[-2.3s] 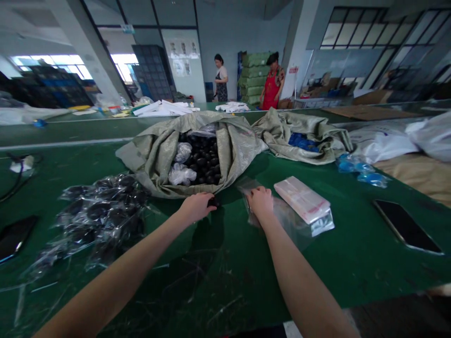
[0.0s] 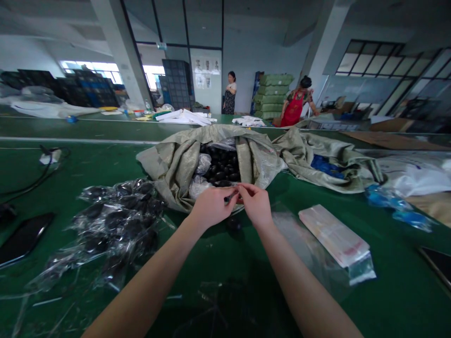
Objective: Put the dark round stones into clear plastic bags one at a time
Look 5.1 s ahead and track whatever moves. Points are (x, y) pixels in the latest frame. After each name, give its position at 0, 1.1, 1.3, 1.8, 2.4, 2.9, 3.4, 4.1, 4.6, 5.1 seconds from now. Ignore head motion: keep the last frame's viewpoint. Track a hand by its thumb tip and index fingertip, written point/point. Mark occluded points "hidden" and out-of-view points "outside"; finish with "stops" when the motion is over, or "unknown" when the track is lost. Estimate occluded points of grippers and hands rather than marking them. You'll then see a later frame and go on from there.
small clear plastic bag: (233, 192) (228, 181) (228, 183) (228, 182) (233, 187) (234, 186) (233, 185) (234, 185) (232, 204) (232, 197)
left hand: (236, 196)/(239, 191) (227, 187)/(226, 193) (226, 187)/(224, 192) (230, 190)/(227, 196) (223, 188)/(222, 190) (219, 187)/(219, 190) (220, 188)/(220, 190) (220, 188)/(218, 192) (222, 196)/(217, 199) (227, 198)/(222, 199)
right hand: (237, 185)/(235, 185) (242, 187)/(243, 193) (242, 188)/(243, 195) (242, 189)/(244, 198) (249, 190)/(251, 200) (254, 190)/(256, 201) (253, 190)/(256, 202) (253, 191)/(256, 201) (240, 201)/(245, 208) (237, 232)/(236, 220)

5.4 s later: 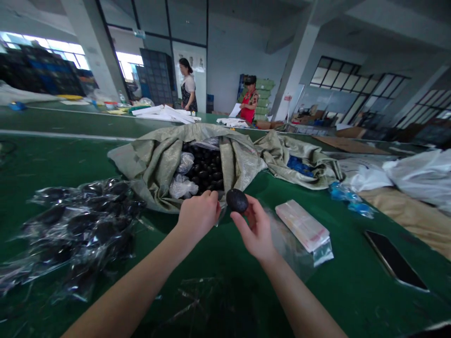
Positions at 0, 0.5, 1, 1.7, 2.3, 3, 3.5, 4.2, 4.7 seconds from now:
dark round stone: (237, 200) (226, 208) (228, 210) (227, 211) (224, 203) (214, 201) (215, 201) (214, 202) (215, 225)
small clear plastic bag: (221, 208) (217, 206) (216, 201) (213, 193) (220, 202) (216, 203) (215, 202) (216, 200) (216, 218)
left hand: (216, 203)/(213, 203) (214, 203)/(212, 205) (216, 203)/(214, 206) (221, 203)/(221, 206) (217, 196)/(216, 200) (209, 189)/(208, 196) (208, 190)/(205, 196) (205, 191)/(203, 195) (215, 211)/(208, 214)
right hand: (232, 214)/(236, 198) (229, 219)/(229, 203) (233, 219)/(229, 205) (228, 220)/(227, 206) (233, 209)/(226, 197) (224, 197)/(224, 193) (223, 198)/(223, 205) (224, 188)/(227, 194) (223, 204)/(225, 210)

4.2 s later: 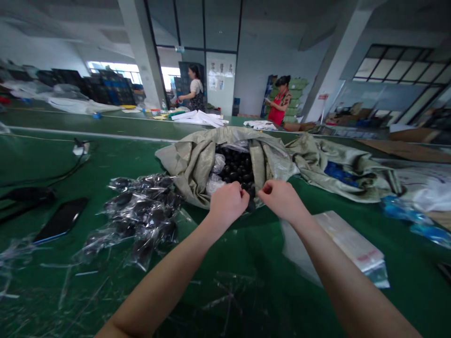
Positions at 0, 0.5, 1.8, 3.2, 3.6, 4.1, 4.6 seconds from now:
dark round stone: (250, 204) (252, 226) (255, 232) (268, 223) (259, 227) (258, 227) (263, 236)
small clear plastic bag: (252, 202) (253, 219) (255, 227) (267, 218) (259, 220) (258, 223) (264, 232)
left hand: (242, 192)/(239, 195) (252, 213)/(243, 214) (246, 211)/(241, 214) (254, 200)/(252, 206) (254, 203)/(249, 212) (249, 201)/(243, 211) (265, 214)/(264, 214)
right hand: (261, 191)/(263, 197) (260, 206)/(263, 212) (264, 227)/(262, 230) (280, 210)/(279, 213) (271, 212)/(270, 215) (270, 212)/(266, 216) (269, 215)/(265, 217)

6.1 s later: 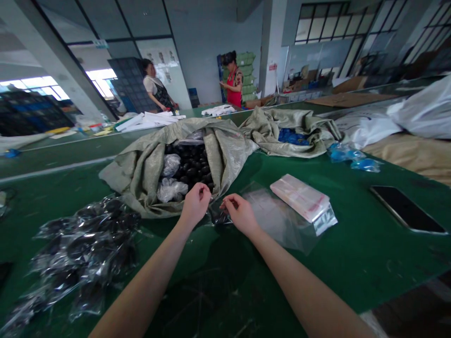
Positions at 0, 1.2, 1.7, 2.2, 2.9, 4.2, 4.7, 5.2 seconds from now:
dark round stone: (220, 216) (214, 224) (212, 223) (214, 224) (215, 219) (214, 218) (215, 216) (217, 214)
small clear plastic bag: (219, 213) (213, 219) (212, 222) (214, 223) (214, 220) (214, 219) stops
left hand: (208, 192)/(209, 193) (202, 212)/(203, 214) (200, 212)/(201, 214) (202, 219)/(202, 215) (189, 202)/(193, 217) (200, 212)/(198, 217) (202, 214)/(201, 218) (202, 215)/(201, 220)
right hand: (225, 200)/(223, 203) (220, 206)/(221, 204) (220, 209)/(221, 207) (221, 208)/(223, 207) (222, 207)/(223, 207) (221, 205)/(223, 204) (221, 206)/(223, 204) (220, 209)/(229, 201)

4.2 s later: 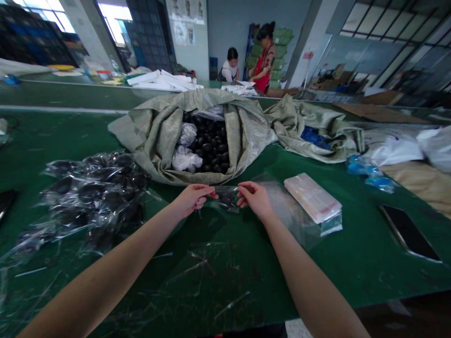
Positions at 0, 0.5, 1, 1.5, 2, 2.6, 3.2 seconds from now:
left hand: (216, 188)/(212, 193) (217, 190)/(214, 194) (216, 192)/(213, 196) (219, 194)/(217, 198) (220, 197)/(217, 201) (220, 195)/(216, 196) (222, 191)/(217, 194)

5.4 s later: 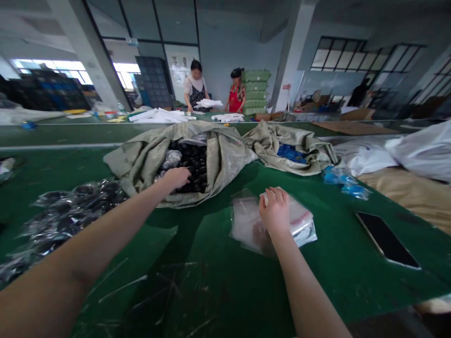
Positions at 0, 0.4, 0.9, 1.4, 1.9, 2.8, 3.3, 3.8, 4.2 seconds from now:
dark round stone: hidden hidden (180, 168) (182, 213) (192, 220) (184, 223) (184, 223) hidden hidden
small clear plastic bag: hidden hidden hidden (224, 217) (221, 218) (182, 186) (171, 203) (160, 227) (177, 218)
left hand: (191, 180)/(190, 177) (181, 180)/(181, 173) (184, 170)/(176, 161) (194, 213)/(191, 215) (202, 225)/(202, 212) (169, 199)/(170, 208) (149, 216)/(151, 223) (140, 271)/(140, 253) (114, 278)/(139, 245)
right hand: (264, 196)/(265, 189) (253, 203)/(254, 201) (249, 212)/(251, 214) (229, 219)/(226, 221) (230, 221)/(226, 224) (254, 218)/(254, 216) (95, 302)/(114, 273) (156, 223)/(154, 229) (172, 219)/(174, 218)

